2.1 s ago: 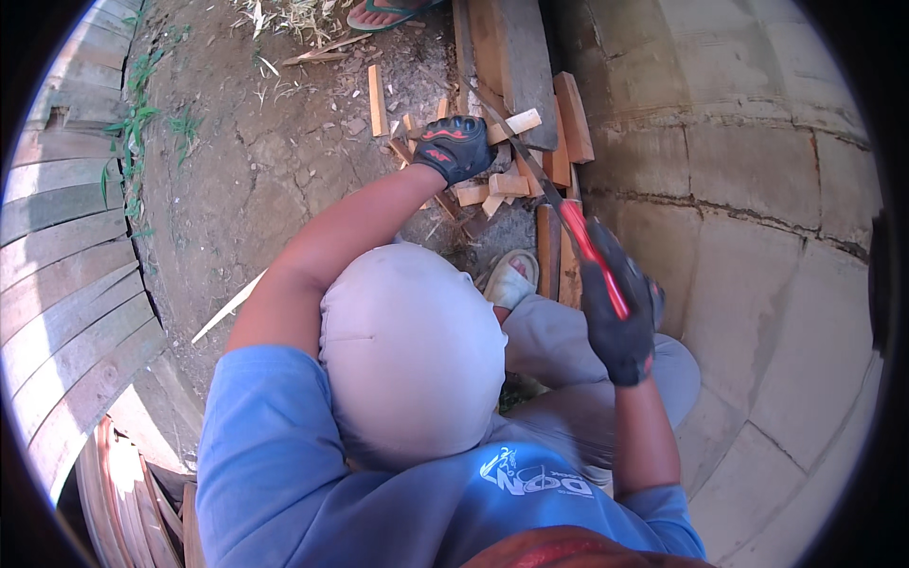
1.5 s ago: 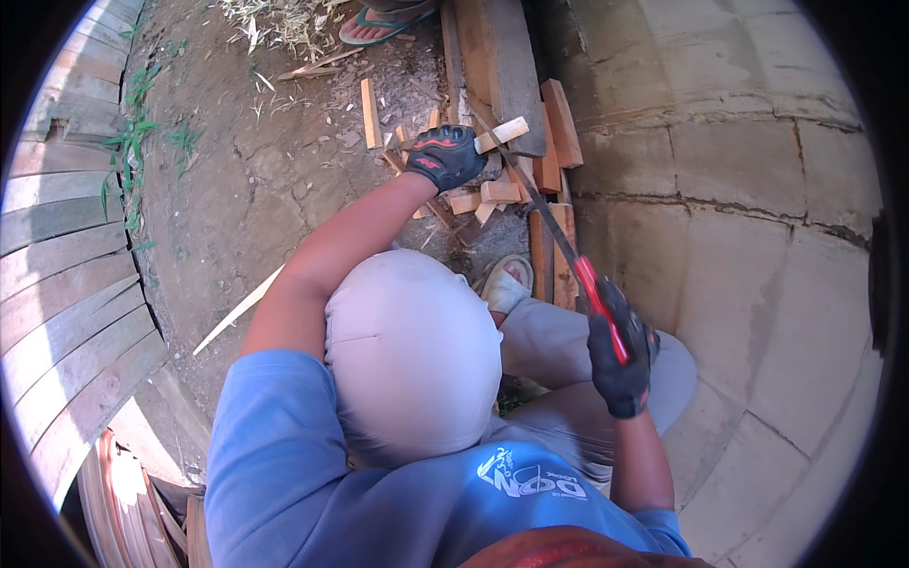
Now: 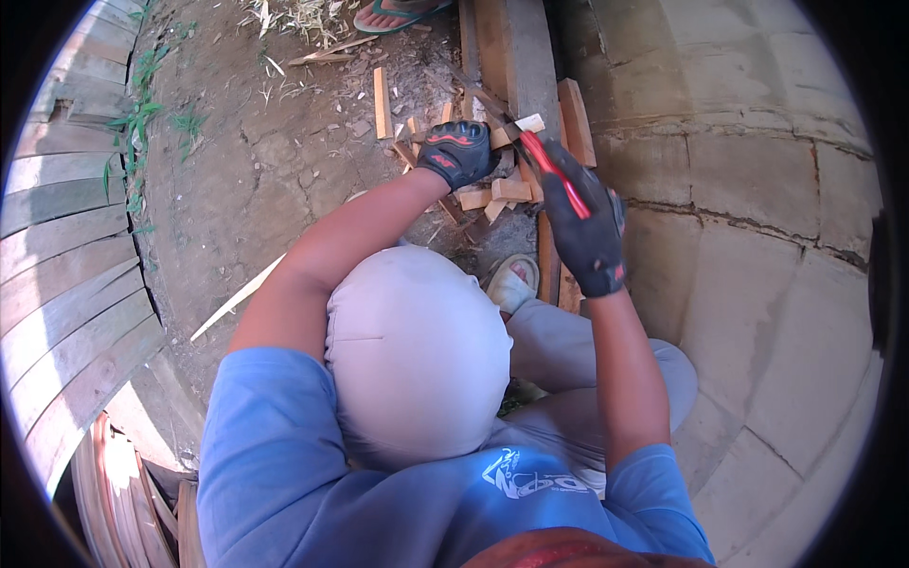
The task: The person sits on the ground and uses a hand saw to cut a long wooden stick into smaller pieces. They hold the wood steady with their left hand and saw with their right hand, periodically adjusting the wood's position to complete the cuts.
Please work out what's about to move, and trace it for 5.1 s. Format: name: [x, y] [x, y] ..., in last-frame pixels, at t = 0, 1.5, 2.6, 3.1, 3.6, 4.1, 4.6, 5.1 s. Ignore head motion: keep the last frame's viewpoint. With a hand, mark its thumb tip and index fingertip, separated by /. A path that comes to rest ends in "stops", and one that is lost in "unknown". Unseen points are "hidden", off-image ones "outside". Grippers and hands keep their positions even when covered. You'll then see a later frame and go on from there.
hand saw with red handle: [525, 139] [582, 241] [602, 264] [522, 143] [590, 223] [550, 164] [529, 140] [547, 171]
right hand: [550, 180]/[549, 152] [620, 329]/[626, 294] [647, 350]/[655, 311] [544, 186]/[543, 156] [617, 297]/[623, 259] [564, 216]/[566, 178] [547, 181]/[549, 153] [569, 225]/[572, 192]

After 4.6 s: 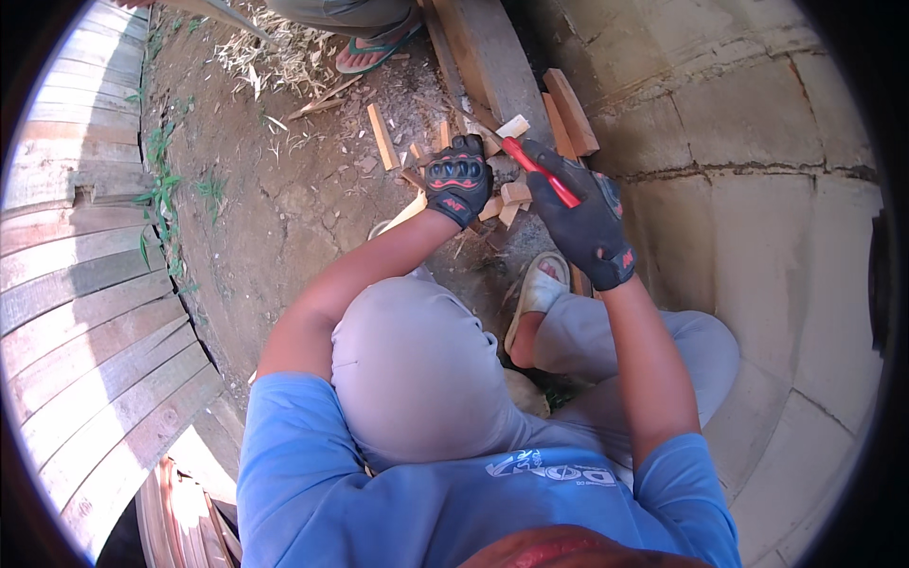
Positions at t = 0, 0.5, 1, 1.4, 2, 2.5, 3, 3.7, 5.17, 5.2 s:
hand saw with red handle: [508, 145] [534, 170] [538, 179] [507, 145] [602, 239] [500, 137] [514, 150] [597, 238] [523, 166] [517, 161]
right hand: [534, 180]/[532, 152] [566, 218]/[563, 184] [577, 228]/[571, 192] [543, 182]/[537, 150] [664, 320]/[664, 275] [534, 170]/[529, 143] [547, 200]/[544, 169] [657, 318]/[658, 276] [550, 212]/[547, 181] [546, 210]/[544, 177]

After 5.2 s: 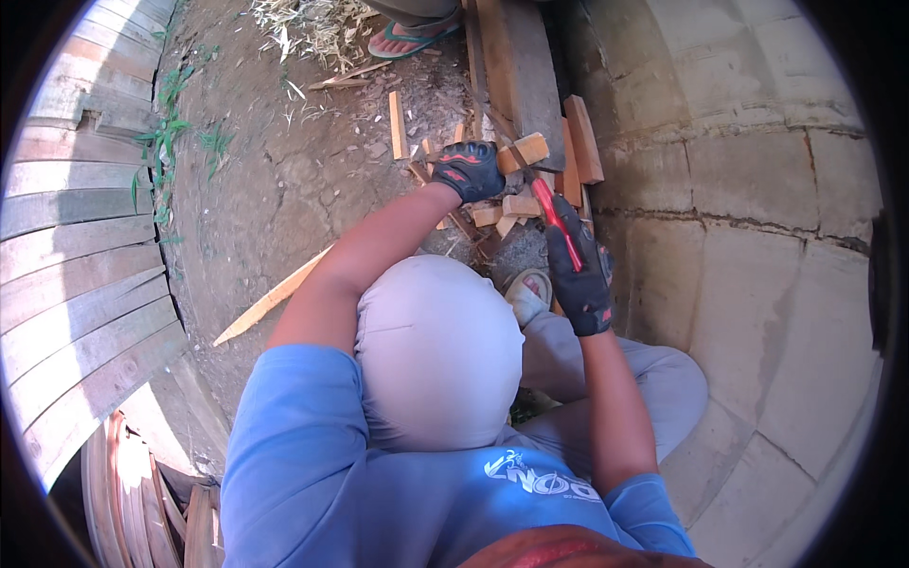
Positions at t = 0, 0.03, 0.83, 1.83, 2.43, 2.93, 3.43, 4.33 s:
hand saw with red handle: [534, 179] [529, 173] [594, 264] [551, 186] [586, 268] [586, 261] stops
left hand: [495, 174]/[486, 162] [495, 173]/[485, 161] [494, 173]/[482, 159] [494, 175]/[480, 158] [500, 183]/[486, 170] [498, 184]/[486, 177] stops
right hand: [552, 228]/[554, 198] [549, 225]/[552, 193] [627, 343]/[634, 303] [573, 233]/[574, 204] [611, 342]/[615, 304] [618, 331]/[622, 294] stops

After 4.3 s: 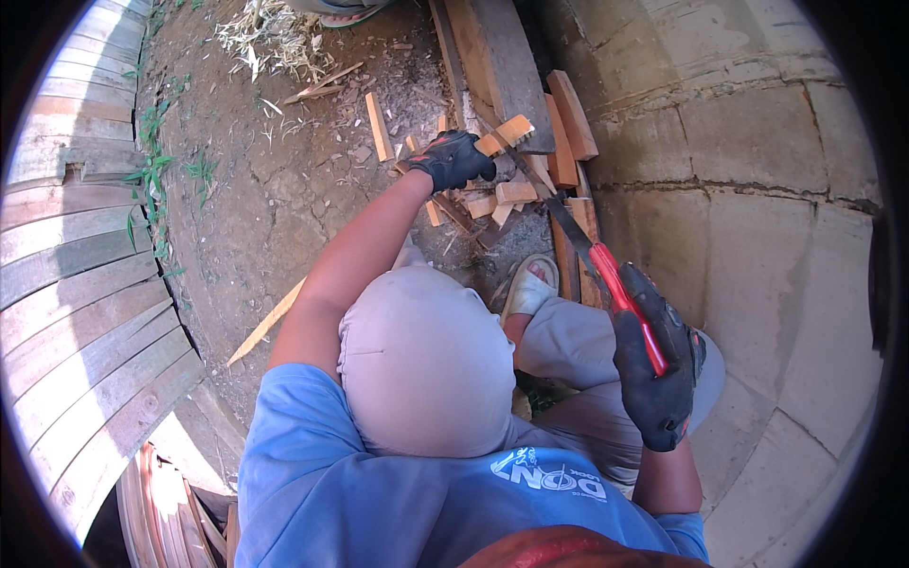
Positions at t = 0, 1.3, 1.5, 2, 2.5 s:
hand saw with red handle: [585, 246] [595, 257] [591, 259] [478, 136] [528, 169]
long pointed wooden stick: [491, 142] [494, 143] [493, 143] [521, 129] [497, 146]
left hand: [493, 173]/[475, 172] [495, 164]/[476, 155] [494, 164]/[476, 152] [502, 165]/[488, 155] [498, 165]/[477, 158]
right hand: [625, 318]/[630, 277] [645, 343]/[653, 297] [641, 346]/[649, 298] [492, 166]/[493, 141] [578, 221]/[577, 187]

